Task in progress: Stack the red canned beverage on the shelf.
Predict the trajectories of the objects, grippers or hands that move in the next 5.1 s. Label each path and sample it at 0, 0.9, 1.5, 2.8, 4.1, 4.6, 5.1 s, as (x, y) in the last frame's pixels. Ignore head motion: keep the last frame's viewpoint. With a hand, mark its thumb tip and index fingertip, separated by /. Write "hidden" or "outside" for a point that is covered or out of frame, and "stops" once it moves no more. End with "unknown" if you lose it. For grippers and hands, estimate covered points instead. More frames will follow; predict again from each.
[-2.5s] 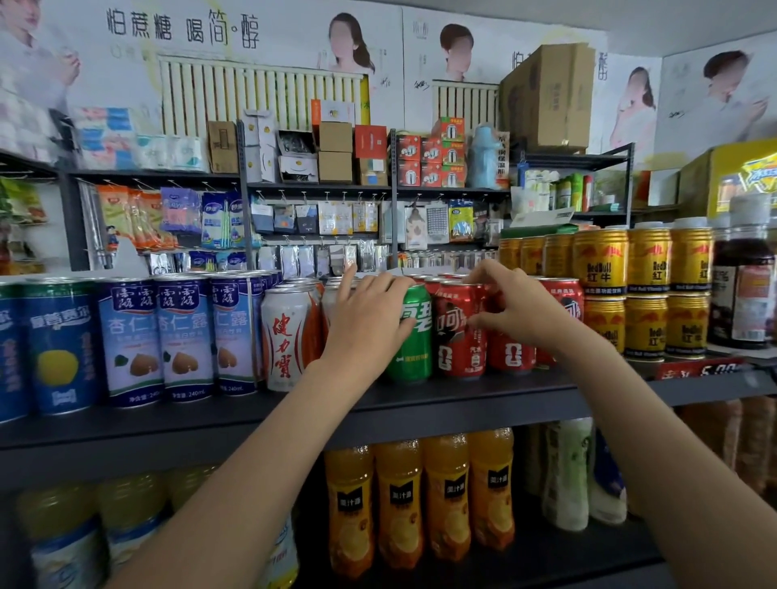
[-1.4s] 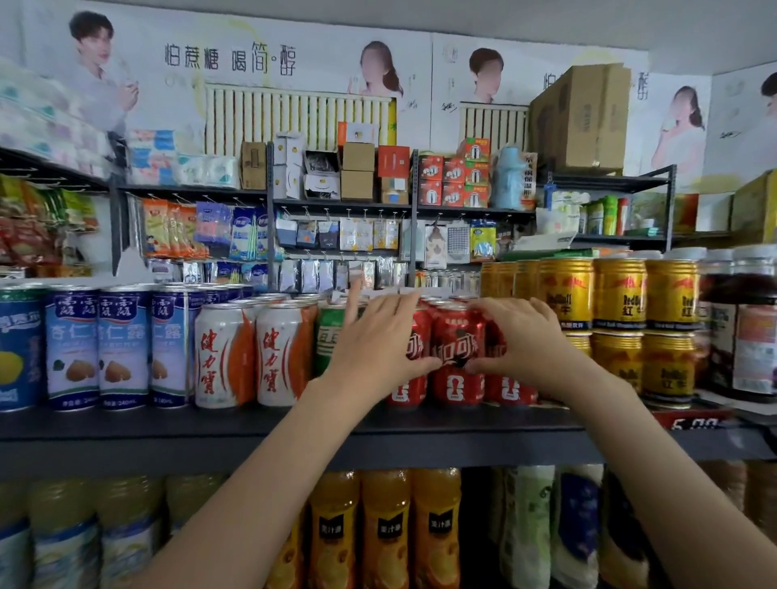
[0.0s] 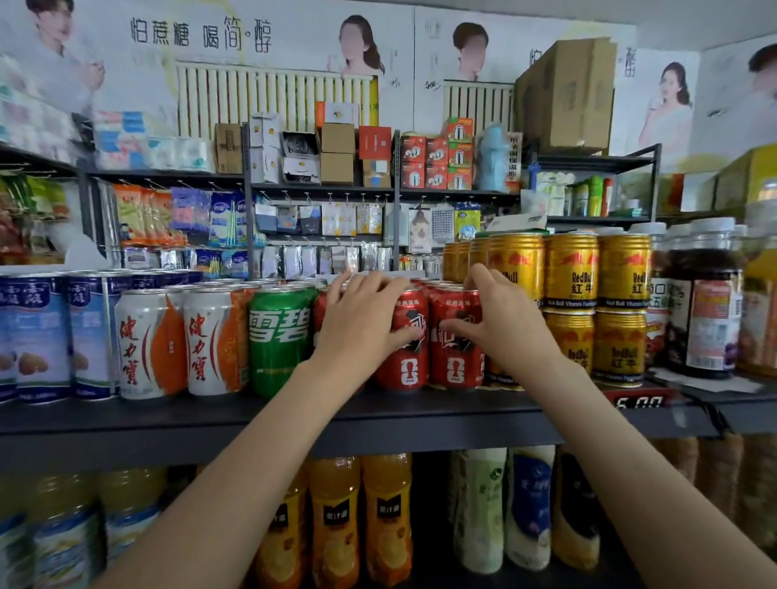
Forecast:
left hand: (429, 320)/(412, 267) (391, 360)/(385, 282) (387, 365)/(385, 287) (541, 289)/(472, 254) (545, 321)/(546, 282) (539, 330)/(546, 295) (372, 356)/(376, 319)
right hand: (437, 316)/(461, 284) (441, 356)/(458, 282) (443, 355)/(449, 283) (564, 299)/(600, 291) (633, 304)/(663, 276) (623, 320)/(649, 275) (515, 337)/(541, 294)

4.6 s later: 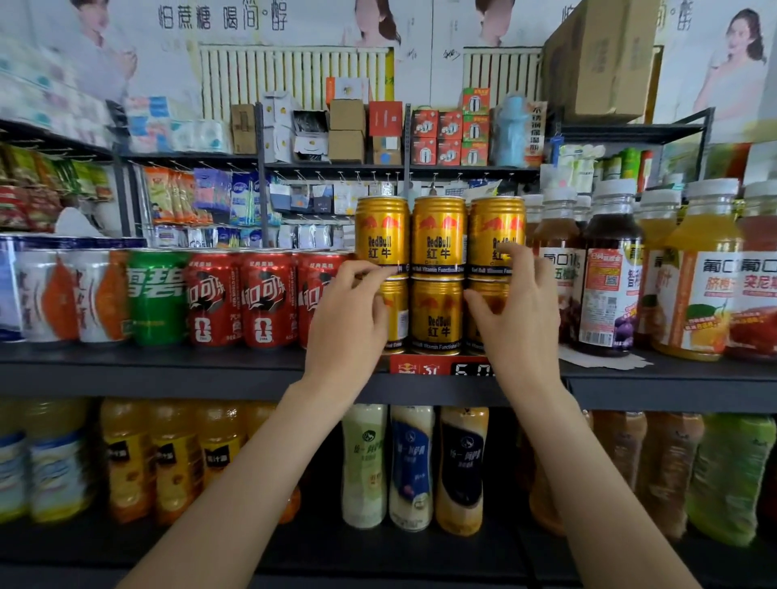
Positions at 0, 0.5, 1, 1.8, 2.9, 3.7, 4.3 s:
left hand: (379, 293)/(393, 259) (221, 313)/(232, 280) (49, 294)/(37, 234) (27, 253)/(40, 224) (47, 224)/(84, 222) (25, 276)/outside outside
right hand: (470, 286)/(500, 240) (366, 301)/(390, 259) (112, 297)/(127, 241) (69, 261)/(108, 237) (72, 231)/(92, 243) (58, 299)/(67, 228) outside/(3, 229)

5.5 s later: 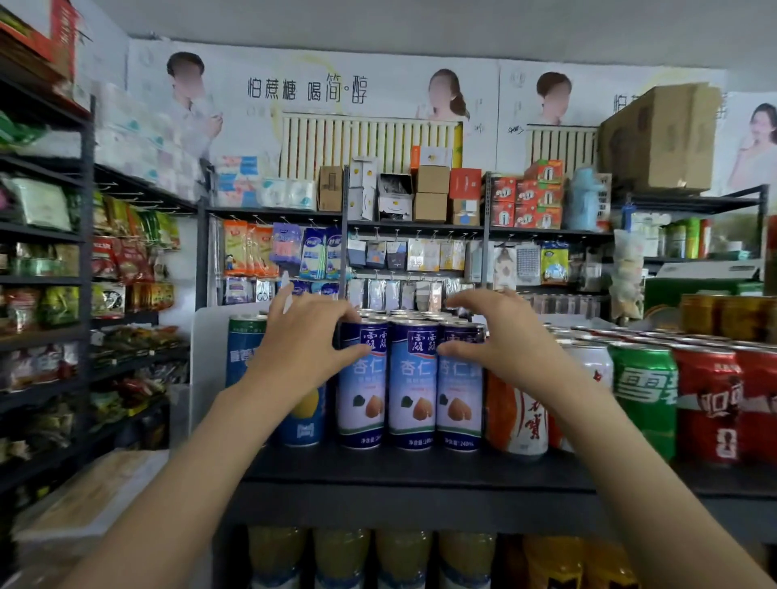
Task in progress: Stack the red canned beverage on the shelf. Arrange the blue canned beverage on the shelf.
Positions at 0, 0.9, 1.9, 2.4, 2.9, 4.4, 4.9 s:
blue almond drink can: (362, 384) (345, 387) (346, 389) (355, 387) (357, 392) stops
left hand: (375, 337)/(360, 308) (353, 311)/(350, 318) (358, 377)/(346, 325) (369, 355)/(348, 296) (369, 353)/(359, 311) (357, 311)/(369, 305) (350, 308)/(359, 309)
right hand: (432, 342)/(439, 293) (380, 343)/(384, 314) (395, 347)/(410, 317) (391, 300)/(374, 298) (372, 311)/(364, 317) (385, 315)/(371, 313) (374, 313)/(369, 312)

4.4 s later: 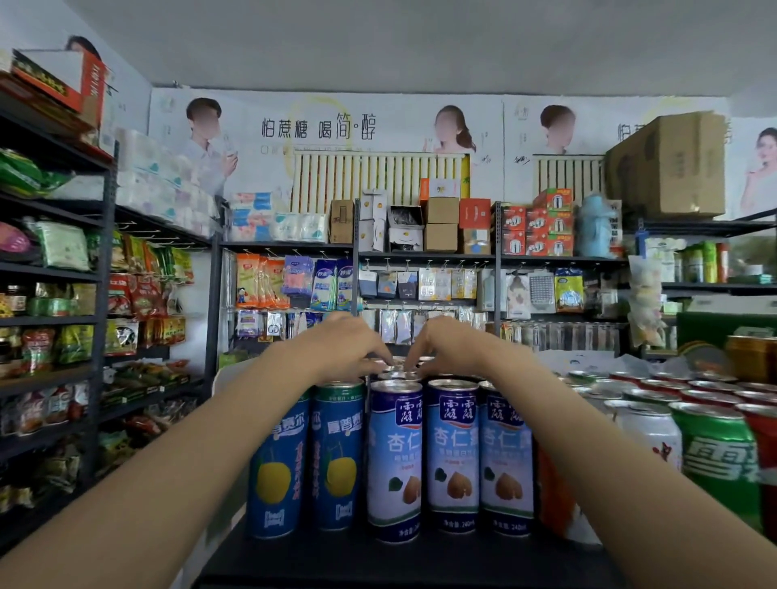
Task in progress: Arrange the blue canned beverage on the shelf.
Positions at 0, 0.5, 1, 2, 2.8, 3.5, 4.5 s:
left hand: (388, 368)/(399, 359) (380, 364)/(388, 363) (395, 364)/(408, 361) (405, 425)/(417, 372) (465, 417)/(465, 360) (459, 396)/(432, 329) (418, 428)/(401, 324)
right hand: (417, 371)/(402, 368) (405, 368)/(398, 367) (441, 374)/(424, 362) (454, 410)/(444, 391) (510, 415)/(502, 387) (515, 404)/(505, 357) (443, 415)/(447, 379)

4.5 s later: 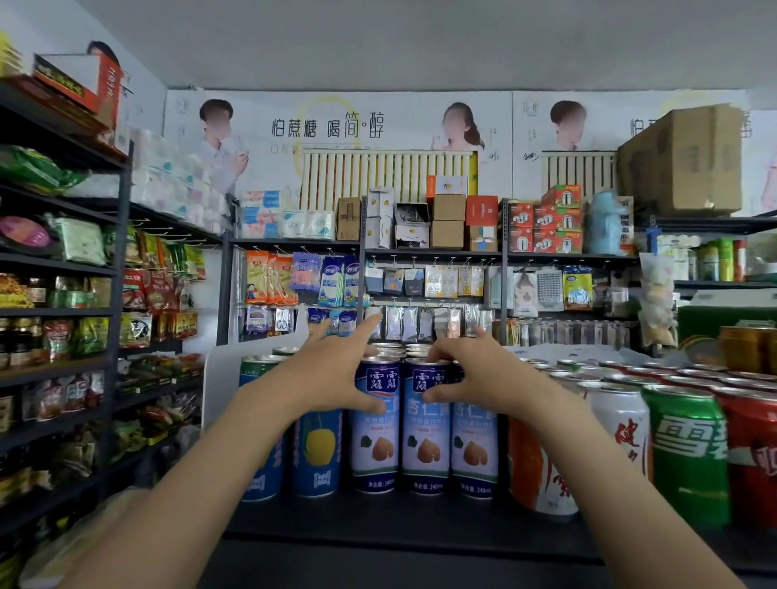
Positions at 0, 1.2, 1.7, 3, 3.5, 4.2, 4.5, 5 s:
left hand: (394, 404)/(382, 306) (370, 370)/(373, 294) (361, 342)/(370, 313) (363, 350)/(371, 350) (361, 348)/(368, 349) (371, 343)/(380, 343) (370, 349)/(376, 350) (352, 343)/(384, 351)
right hand: (417, 391)/(426, 359) (370, 377)/(377, 351) (387, 331)/(380, 329) (375, 340)/(369, 340) (384, 343)/(378, 343) (388, 341)/(378, 338) (408, 339)/(395, 326) (371, 386)/(372, 362)

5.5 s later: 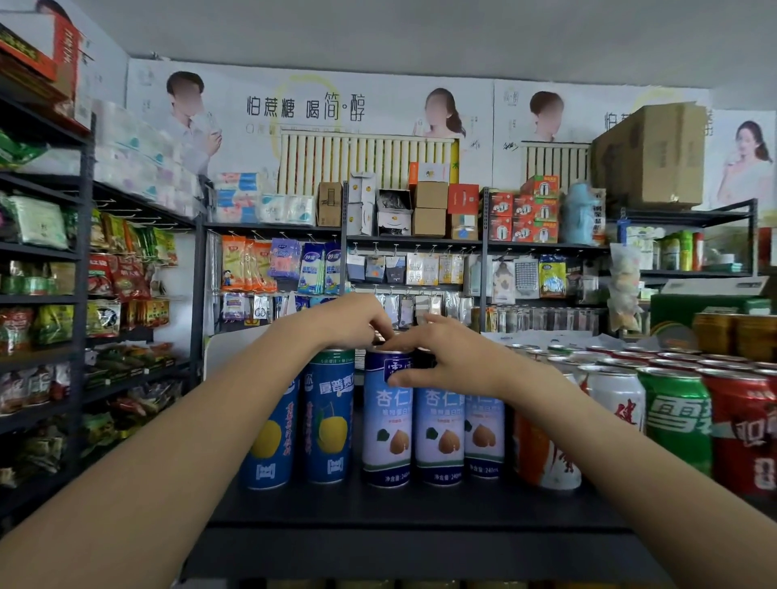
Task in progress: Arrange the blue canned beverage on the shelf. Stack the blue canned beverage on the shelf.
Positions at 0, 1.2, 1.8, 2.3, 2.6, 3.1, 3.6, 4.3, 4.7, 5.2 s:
blue almond drink can: (387, 418) (399, 419) (397, 420) (393, 418) (389, 416) (387, 418) (387, 419) (389, 419) (389, 416) (437, 420)
blue almond drink can: (439, 420) (447, 418) (447, 425) (447, 425) (447, 425) (445, 420) (448, 418) (434, 404) (434, 404) (388, 418)
left hand: (369, 334)/(395, 345) (364, 362)/(400, 346) (379, 340)/(381, 341) (378, 338)/(383, 339) (368, 329)/(388, 334) (403, 368)/(409, 333) (406, 394)/(407, 338) (404, 389)/(409, 347) (403, 390)/(409, 360) (449, 389)/(460, 364)
right hand: (381, 372)/(371, 341) (430, 394)/(433, 347) (397, 374)/(412, 353) (385, 366)/(404, 346) (380, 366)/(398, 346) (446, 377)/(452, 346) (434, 387)/(466, 353) (426, 382)/(437, 330) (426, 384)/(440, 335) (439, 393)/(443, 347)

